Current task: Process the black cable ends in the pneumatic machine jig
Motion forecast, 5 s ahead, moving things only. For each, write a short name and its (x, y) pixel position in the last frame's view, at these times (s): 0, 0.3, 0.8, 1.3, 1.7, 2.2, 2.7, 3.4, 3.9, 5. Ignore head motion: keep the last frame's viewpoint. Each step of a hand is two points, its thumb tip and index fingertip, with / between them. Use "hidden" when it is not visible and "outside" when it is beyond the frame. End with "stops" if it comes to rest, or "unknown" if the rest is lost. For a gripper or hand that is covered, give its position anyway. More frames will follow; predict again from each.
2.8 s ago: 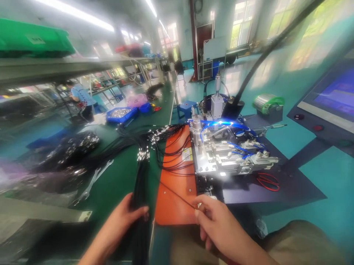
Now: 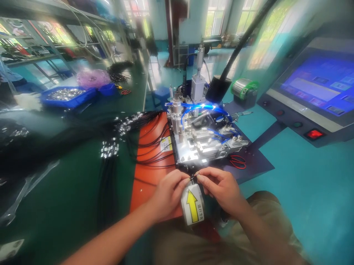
left hand: (188, 181)/(191, 185) (188, 182)/(191, 185) (187, 182)/(189, 183) (187, 181)/(190, 185) (188, 185)/(188, 194) (188, 187)/(189, 190) (188, 188)/(188, 190) (189, 186)/(188, 194) (185, 183)/(188, 185) (176, 177)/(186, 179)
right hand: (199, 177)/(196, 179) (199, 177)/(196, 179) (197, 176)/(195, 178) (194, 174)/(193, 178) (192, 177)/(192, 180) (196, 184)/(196, 180) (195, 180)/(197, 183) (192, 175)/(194, 181) (205, 169)/(204, 175) (196, 171)/(197, 179)

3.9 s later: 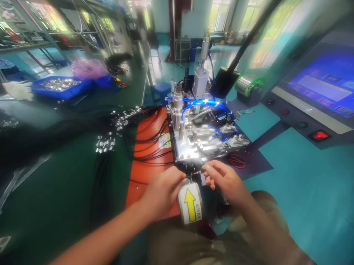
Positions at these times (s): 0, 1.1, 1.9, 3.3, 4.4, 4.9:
left hand: (184, 182)/(186, 183) (175, 176)/(184, 178) (174, 176)/(183, 177) (173, 176)/(183, 177) (176, 180)/(182, 181) (178, 181)/(189, 175)
right hand: (205, 168)/(204, 174) (195, 169)/(196, 178) stops

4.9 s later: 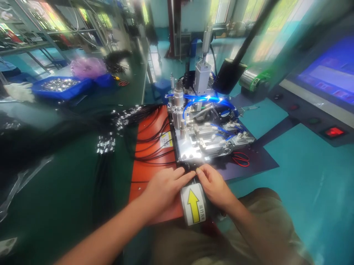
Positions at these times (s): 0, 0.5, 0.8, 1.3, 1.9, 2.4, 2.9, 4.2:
black cable: (141, 182) (141, 182) (140, 183) (140, 184) (140, 184) (140, 184) (139, 183) (151, 156)
left hand: (181, 181)/(192, 175) (181, 182)/(195, 174) (180, 182)/(194, 175) (182, 180)/(193, 176) (181, 180)/(193, 175) (180, 182)/(193, 173) (177, 183)/(186, 179) (99, 164)/(94, 164)
right hand: (198, 169)/(199, 178) (198, 169)/(199, 178) (197, 169)/(199, 178) (200, 170)/(195, 174) (200, 171)/(197, 175) (199, 169)/(198, 175) (198, 169)/(198, 177) outside

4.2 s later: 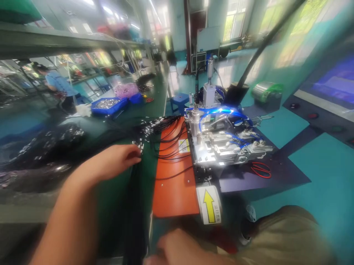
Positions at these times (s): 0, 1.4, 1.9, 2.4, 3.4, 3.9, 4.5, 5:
left hand: (138, 159)/(134, 159) (207, 182)/(210, 187) (207, 183)/(211, 184) (205, 183)/(209, 184) (204, 184)/(207, 184) (204, 183)/(207, 184) (207, 192)/(206, 189) (206, 192)/(206, 186)
right hand: (151, 264)/outside (217, 196)/(217, 190) (216, 184)/(217, 188) (215, 180)/(214, 185) (214, 179)/(213, 183) (213, 176)/(212, 182) (212, 177)/(211, 183) (214, 182)/(214, 182)

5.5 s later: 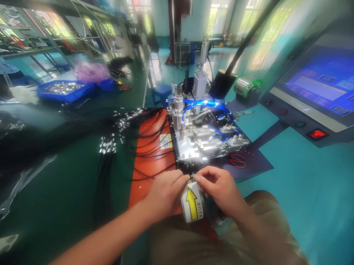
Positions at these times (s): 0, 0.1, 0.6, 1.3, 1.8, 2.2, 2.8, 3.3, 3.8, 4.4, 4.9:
left hand: (186, 187)/(188, 184) (184, 185)/(188, 183) (185, 184)/(186, 185) (184, 184)/(188, 183) (182, 184)/(187, 183) (181, 181)/(189, 177) (181, 179)/(189, 175) stops
right hand: (195, 176)/(196, 181) (194, 175)/(196, 180) (193, 174)/(194, 178) (200, 178)/(201, 174) (198, 169)/(199, 177) stops

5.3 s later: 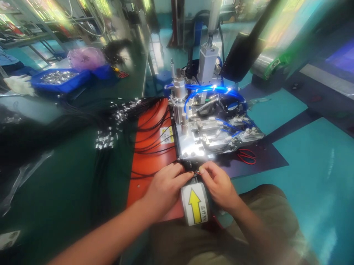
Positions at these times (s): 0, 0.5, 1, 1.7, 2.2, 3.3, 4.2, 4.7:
left hand: (185, 178)/(193, 176) (186, 178)/(193, 176) (185, 180)/(194, 177) (184, 181)/(194, 178) (185, 180)/(194, 178) (187, 179)/(194, 179) (183, 180)/(190, 178) (179, 179)/(184, 181)
right hand: (201, 169)/(201, 176) (204, 169)/(203, 177) (201, 172)/(201, 179) (203, 169)/(198, 169) (202, 169)/(200, 172) (201, 169)/(201, 174) stops

